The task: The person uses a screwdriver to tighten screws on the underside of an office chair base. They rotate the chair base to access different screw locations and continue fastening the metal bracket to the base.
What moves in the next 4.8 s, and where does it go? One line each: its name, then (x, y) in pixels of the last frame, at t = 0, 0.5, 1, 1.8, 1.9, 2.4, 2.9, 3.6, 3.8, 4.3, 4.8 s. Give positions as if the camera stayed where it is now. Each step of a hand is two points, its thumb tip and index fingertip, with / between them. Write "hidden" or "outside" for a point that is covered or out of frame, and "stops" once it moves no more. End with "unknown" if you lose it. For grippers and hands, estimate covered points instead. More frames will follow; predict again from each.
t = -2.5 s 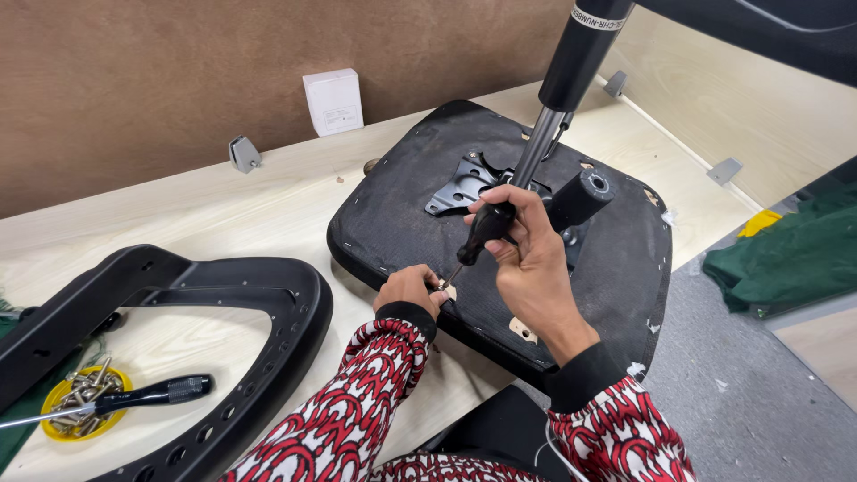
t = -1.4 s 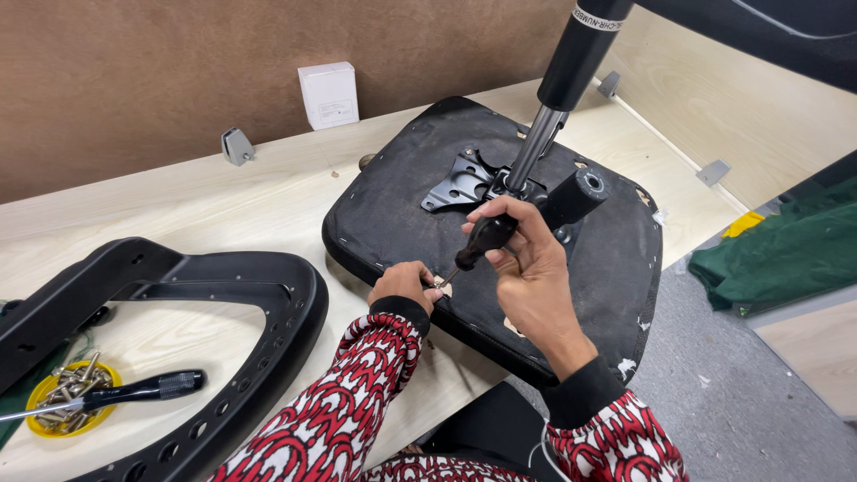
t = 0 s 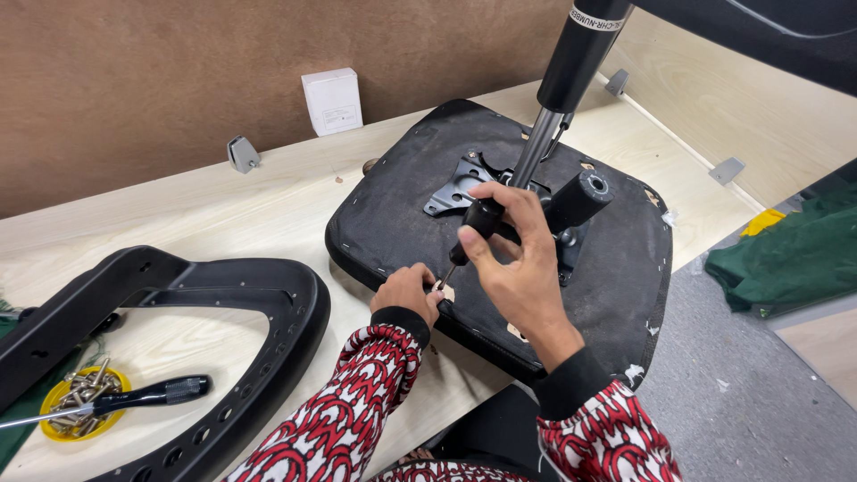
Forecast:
short black-handled screwdriver: (473, 233) (468, 229) (475, 238) (455, 230) (455, 227) (443, 233) (448, 234) (465, 235) (468, 231) stops
right hand: (462, 236)/(473, 197) (465, 227)/(462, 192) (461, 237)/(471, 196) (431, 225)/(443, 196) (432, 221)/(446, 192) (432, 242)/(418, 210) (423, 229)/(434, 202) (471, 234)/(453, 187) (443, 223)/(459, 187) (450, 227)/(454, 193) (456, 229)/(466, 194)

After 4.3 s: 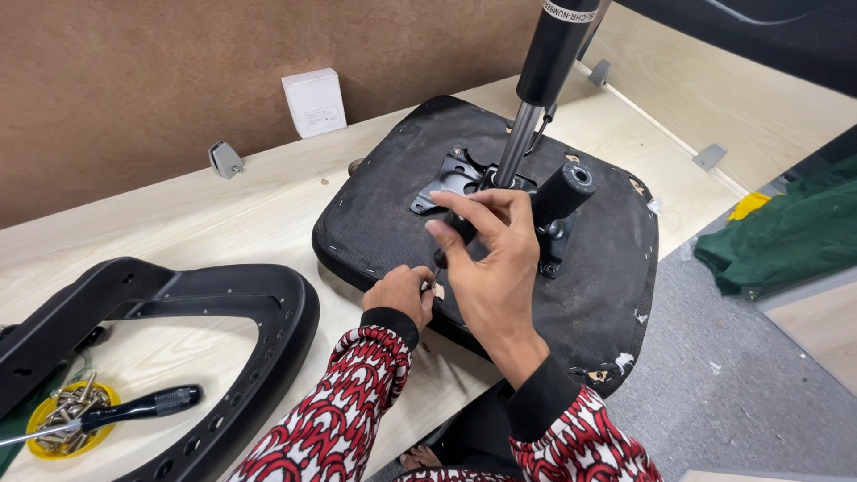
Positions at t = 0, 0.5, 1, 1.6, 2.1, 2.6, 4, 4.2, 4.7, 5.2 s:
right hand: (436, 227)/(438, 193) (443, 229)/(451, 192) (456, 221)/(456, 177) (467, 225)/(451, 184) (446, 245)/(422, 215) (458, 223)/(448, 190) (459, 232)/(439, 188) (436, 224)/(450, 186) (454, 223)/(457, 188) (444, 236)/(444, 195)

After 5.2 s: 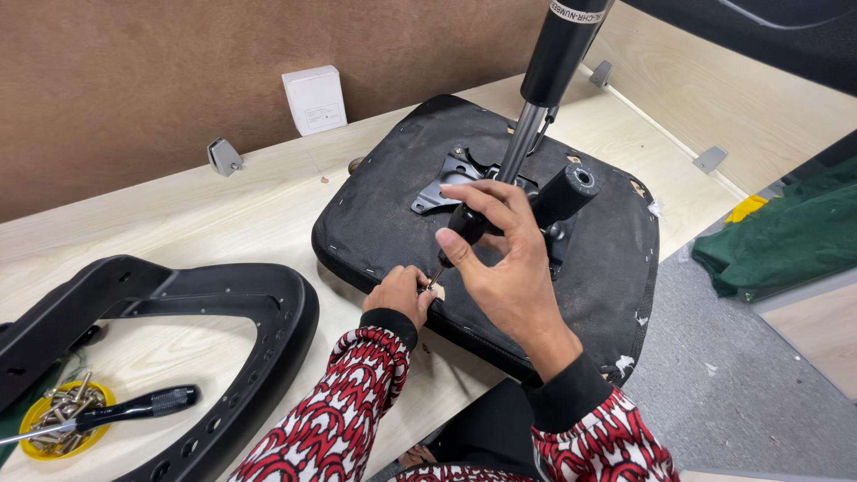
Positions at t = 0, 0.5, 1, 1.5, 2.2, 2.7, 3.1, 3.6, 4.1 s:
short black-handled screwdriver: (462, 232) (472, 230) (470, 230) (470, 235) (466, 231) (464, 239) (464, 241) (463, 264) (468, 268)
right hand: (446, 236)/(447, 195) (459, 227)/(459, 198) (481, 230)/(469, 190) (475, 231)/(459, 196) (446, 229)/(454, 189) (478, 242)/(452, 209) (446, 233)/(448, 210) (489, 210)/(465, 266) (456, 222)/(458, 265)

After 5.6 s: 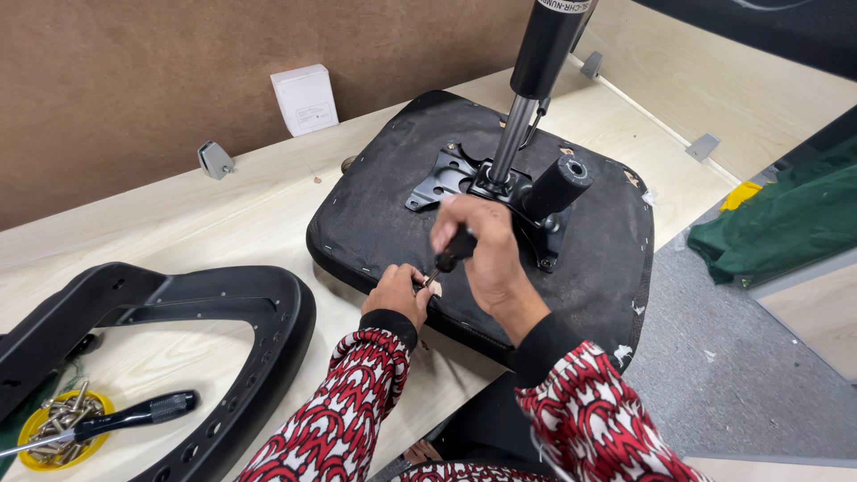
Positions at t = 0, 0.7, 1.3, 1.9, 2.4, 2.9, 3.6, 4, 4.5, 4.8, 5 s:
short black-handled screwdriver: (458, 246) (463, 241) (464, 240) (459, 254) (473, 242) (466, 235) (464, 251) (476, 227) (468, 209) (476, 214) (477, 218)
left hand: (431, 288)/(418, 281) (433, 290)/(419, 280) (429, 284)/(426, 277) (429, 287)/(422, 278) (428, 286)/(418, 277) (425, 285)/(424, 276) (432, 283)/(424, 280) (433, 277)/(420, 277) (438, 278)/(418, 281) (445, 280)/(430, 278) (444, 279)/(436, 278)
right hand: (454, 197)/(451, 233) (460, 194)/(457, 229) (461, 181)/(462, 226) (465, 200)/(457, 248) (488, 185)/(474, 226) (484, 176)/(463, 210) (461, 187)/(457, 228) (455, 191)/(479, 179) (446, 216)/(463, 163) (460, 218)/(470, 176) (461, 225)/(473, 181)

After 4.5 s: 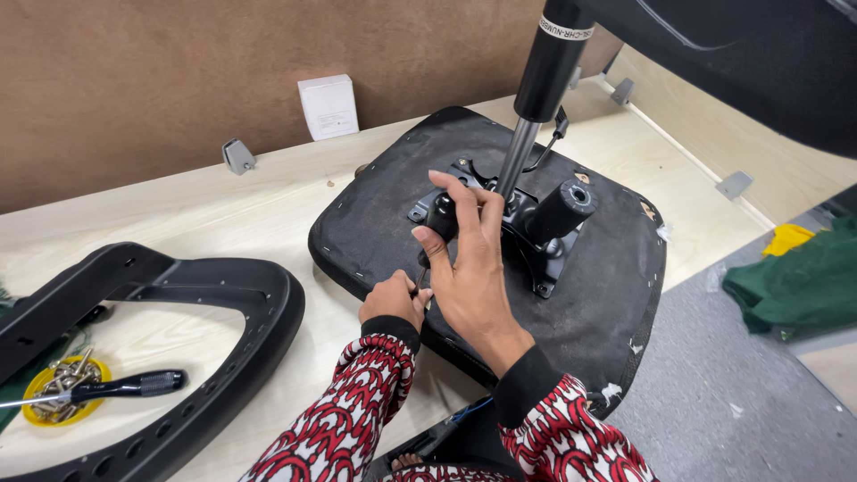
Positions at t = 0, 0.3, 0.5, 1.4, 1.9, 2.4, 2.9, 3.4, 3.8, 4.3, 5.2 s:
short black-handled screwdriver: (439, 225) (446, 230) (448, 235) (430, 233) (434, 243) (449, 240) (451, 241) (452, 244) stops
right hand: (416, 229)/(438, 179) (431, 233)/(442, 192) (432, 240)/(445, 198) (404, 239)/(413, 196) (412, 247)/(419, 208) (427, 244)/(432, 204) (443, 238)/(432, 201) (451, 240)/(428, 199) (444, 242)/(433, 204) (449, 242)/(432, 205) (451, 239)/(443, 204)

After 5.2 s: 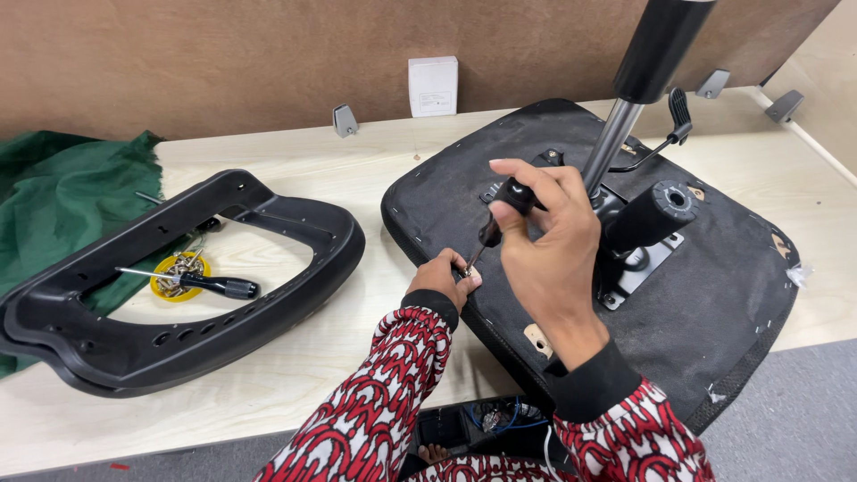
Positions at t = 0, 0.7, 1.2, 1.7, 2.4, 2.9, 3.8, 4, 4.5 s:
right hand: (497, 206)/(495, 165) (500, 210)/(481, 172) (486, 209)/(479, 180) (483, 208)/(477, 182) (482, 211)/(477, 188) (495, 207)/(496, 160) (492, 212)/(491, 163) (482, 213)/(487, 167) (493, 206)/(494, 160)

